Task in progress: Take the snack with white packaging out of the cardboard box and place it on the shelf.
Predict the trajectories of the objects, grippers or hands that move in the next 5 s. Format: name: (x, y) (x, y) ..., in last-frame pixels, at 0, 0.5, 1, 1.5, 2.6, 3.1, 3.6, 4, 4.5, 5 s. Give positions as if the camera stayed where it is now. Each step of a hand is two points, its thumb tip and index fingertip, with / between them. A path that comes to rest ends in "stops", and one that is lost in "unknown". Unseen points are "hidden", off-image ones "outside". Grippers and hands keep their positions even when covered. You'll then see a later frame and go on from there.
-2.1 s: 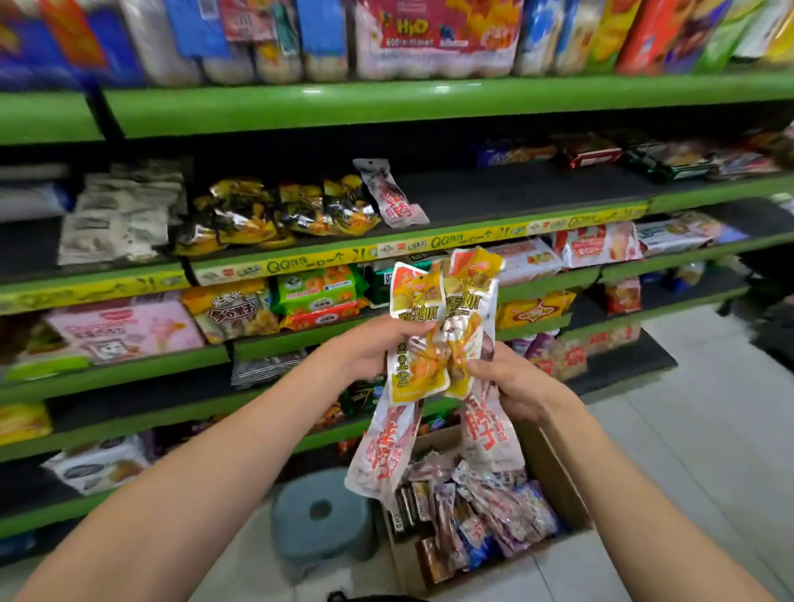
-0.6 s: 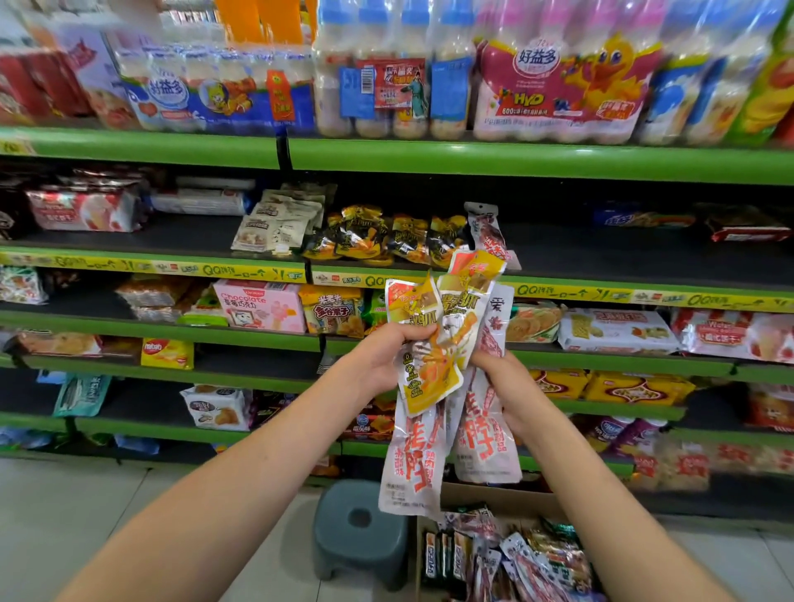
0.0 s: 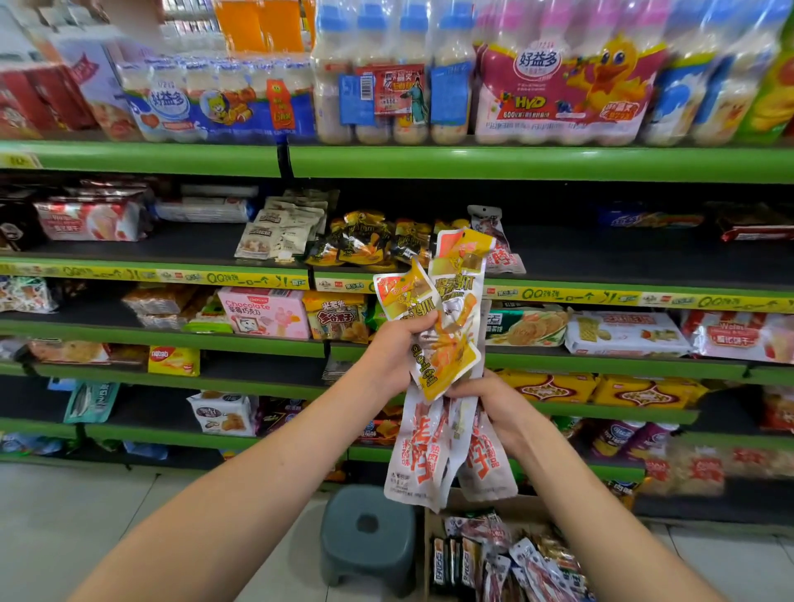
yellow snack packets: (440, 317) (433, 309) (386, 298) (379, 286) (395, 238) (387, 237) (359, 248) (368, 283) (373, 287) (374, 287)
white snack packet with red print: (481, 434) (473, 425) (474, 391) (480, 359) (493, 343) (499, 354) (483, 352) (464, 354) stops
white snack packet with red print: (460, 416) (457, 406) (482, 326) (483, 289) (503, 278) (510, 287) (490, 286) (466, 289) stops
white snack packet with red print: (423, 428) (421, 425) (437, 353) (443, 322) (462, 305) (468, 315) (451, 313) (429, 316) stops
left hand: (439, 317)/(447, 313) (434, 312)/(440, 304) (386, 288)/(372, 290) (386, 278)/(363, 277) (402, 233)/(399, 235) (396, 221)/(394, 222) (345, 258)/(347, 245) (356, 298)/(374, 282) stops
right hand: (439, 399)/(427, 379) (441, 397)/(431, 367) (448, 346)/(444, 324) (450, 319)/(445, 298) (473, 298)/(471, 282) (481, 308)/(474, 292) (462, 308)/(455, 292) (440, 310)/(432, 294) stops

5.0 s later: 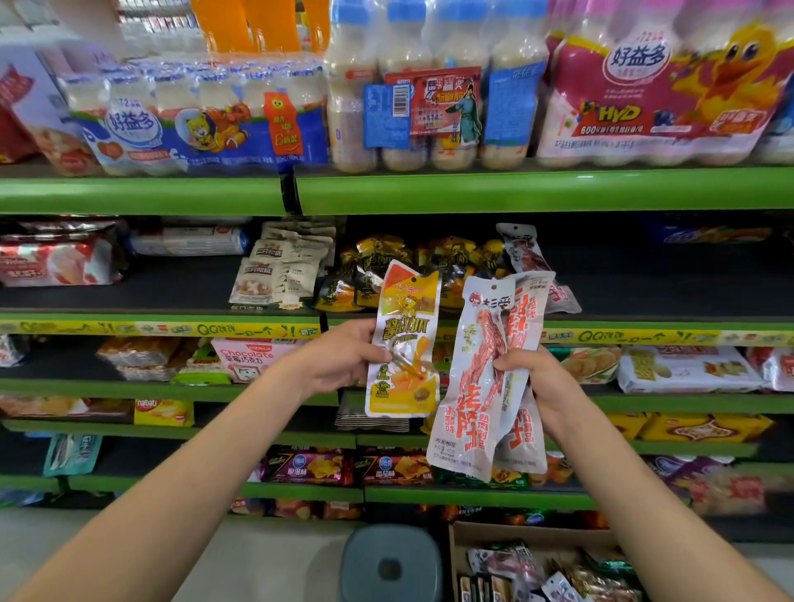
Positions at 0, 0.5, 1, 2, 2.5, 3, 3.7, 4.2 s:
yellow snack packets: (404, 340) (408, 264) (413, 263) (419, 275) stops
white snack packet with red print: (524, 425) (530, 427) (536, 428) (554, 360) (567, 345) (648, 393) (666, 382) (600, 329)
white snack packet with red print: (522, 341) (531, 342) (542, 343) (526, 367) (548, 381) (546, 371) (582, 401) (496, 340)
white snack packet with red print: (474, 375) (482, 376) (489, 376) (483, 357) (503, 356) (504, 349) (540, 378) (451, 322)
left hand: (390, 359)/(405, 340) (398, 259)/(386, 247) (434, 284)/(436, 267) (514, 382)/(516, 353) (531, 381)/(535, 354) (545, 382)/(534, 350) (584, 402)/(572, 371) (486, 341)/(482, 317)
right hand: (489, 368)/(478, 345) (497, 369)/(488, 344) (509, 370)/(496, 344) (521, 325)/(512, 325) (545, 325)/(530, 331) (631, 377)/(617, 356) (624, 442)/(602, 368) (592, 384)/(581, 357)

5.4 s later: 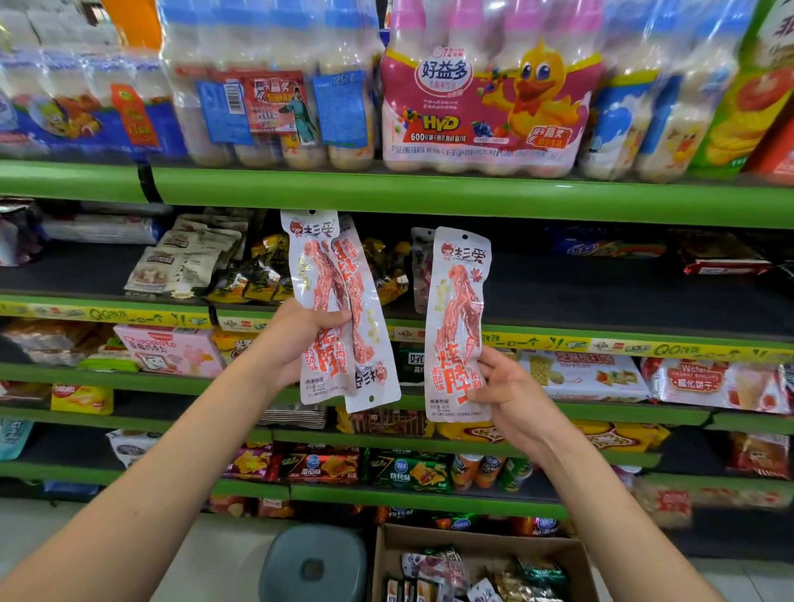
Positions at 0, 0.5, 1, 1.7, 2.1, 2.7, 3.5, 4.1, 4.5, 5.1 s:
white snack packet with red print: (455, 325) (486, 282) (463, 274) (463, 267) (463, 264) (468, 273) stops
white snack packet with red print: (366, 317) (366, 312) (354, 312) (368, 312) (378, 313) (425, 320) (476, 356) (473, 299) (466, 318) (466, 328)
white snack packet with red print: (320, 307) (322, 304) (310, 302) (326, 301) (336, 302) (374, 304) (400, 332) (411, 316) (408, 325) (411, 323)
left hand: (350, 317)/(351, 294) (352, 310)/(355, 289) (340, 309)/(344, 290) (355, 306)/(357, 287) (364, 307)/(367, 287) (397, 307)/(399, 296) (423, 350)/(429, 339) (434, 312)/(437, 308) (415, 319)/(424, 319) (417, 317)/(427, 310)
right hand: (464, 400)/(450, 356) (496, 312)/(489, 296) (478, 279)/(477, 289) (459, 288)/(459, 275) (452, 290)/(458, 275) (418, 351)/(416, 319) (492, 305)/(470, 312) (429, 347)/(427, 328) (476, 346)/(458, 342) (467, 389)/(451, 348)

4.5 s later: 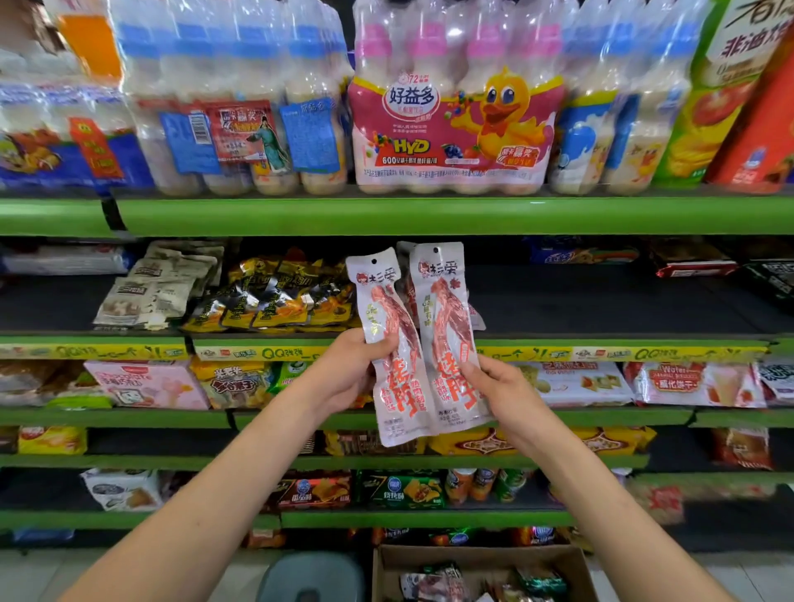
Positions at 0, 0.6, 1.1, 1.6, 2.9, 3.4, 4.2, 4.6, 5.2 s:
white snack packet with red print: (449, 335) (450, 346) (448, 345) (452, 343) (490, 284) (481, 288) (482, 277) (471, 279) hidden
white snack packet with red print: (391, 345) (394, 344) (394, 342) (399, 340) (383, 333) (382, 331) (387, 333) (392, 332) (484, 291)
left hand: (398, 339)/(407, 338) (400, 337)/(410, 329) (401, 338)/(412, 326) (406, 335)/(418, 323) (389, 324)/(398, 316) (389, 320)/(397, 311) (393, 321)/(401, 314) (398, 319)/(407, 313) (464, 285)/(470, 277)
right hand: (461, 363)/(443, 360) (454, 407)/(436, 367) (456, 416)/(434, 360) (462, 412)/(440, 357) (499, 280)/(494, 286) (486, 303)/(489, 284) (465, 302)/(489, 317) (463, 302)/(482, 308) (495, 297)/(487, 291)

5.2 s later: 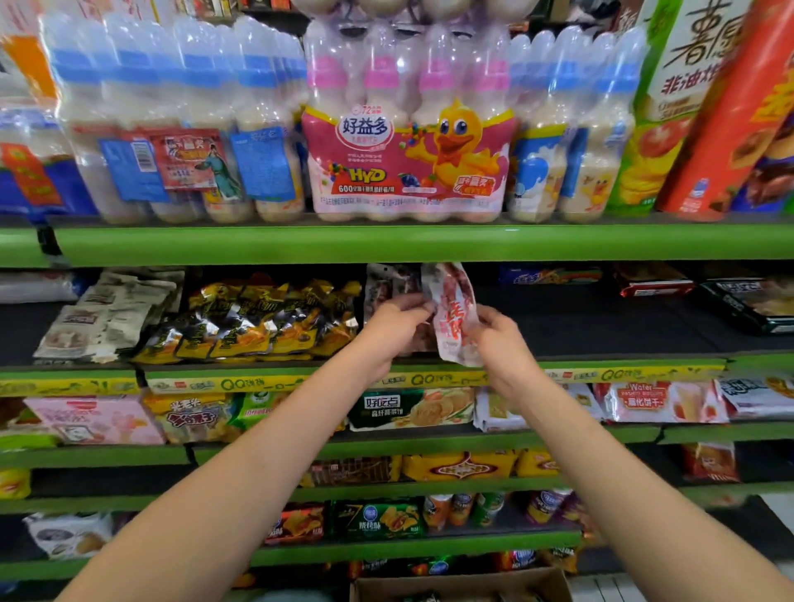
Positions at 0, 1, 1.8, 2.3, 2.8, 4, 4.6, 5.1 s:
white snack packet with red print: (453, 314) (489, 305) (500, 319) stops
left hand: (431, 310)/(437, 301) (469, 336)/(462, 311) (460, 540)/(464, 535) outside outside outside outside outside
right hand: (462, 321)/(455, 315) (484, 332)/(485, 325) (511, 554)/(501, 544) outside outside outside outside outside

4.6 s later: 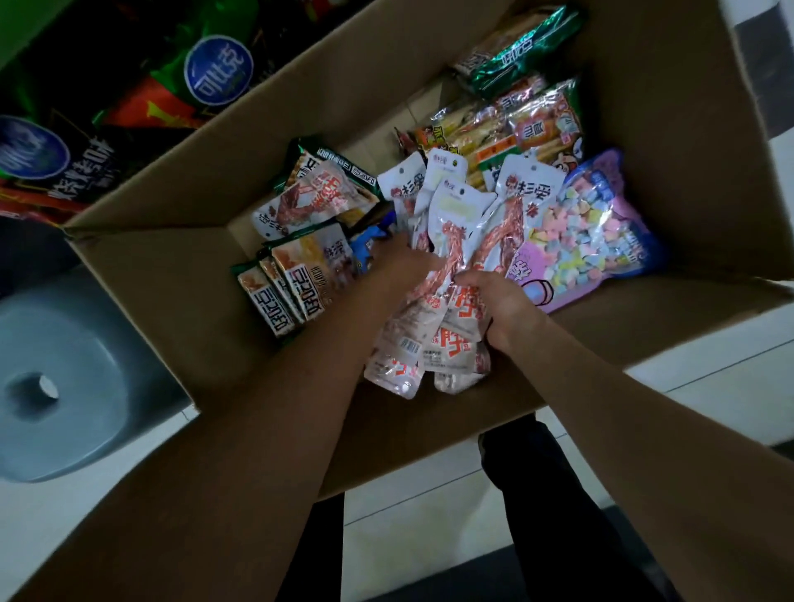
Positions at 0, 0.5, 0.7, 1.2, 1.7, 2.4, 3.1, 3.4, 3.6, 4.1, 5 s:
bunch of white snack packets: (428, 285) (424, 267) (410, 269) hidden hidden hidden hidden hidden hidden hidden hidden
white snack packet with red print: (499, 242) (542, 207) (654, 120) hidden hidden hidden hidden hidden hidden hidden hidden
left hand: (445, 261)/(415, 238) (429, 272)/(405, 226) (412, 301)/(427, 244) unknown
right hand: (452, 285)/(448, 285) (476, 284)/(471, 270) (515, 272)/(507, 240) unknown

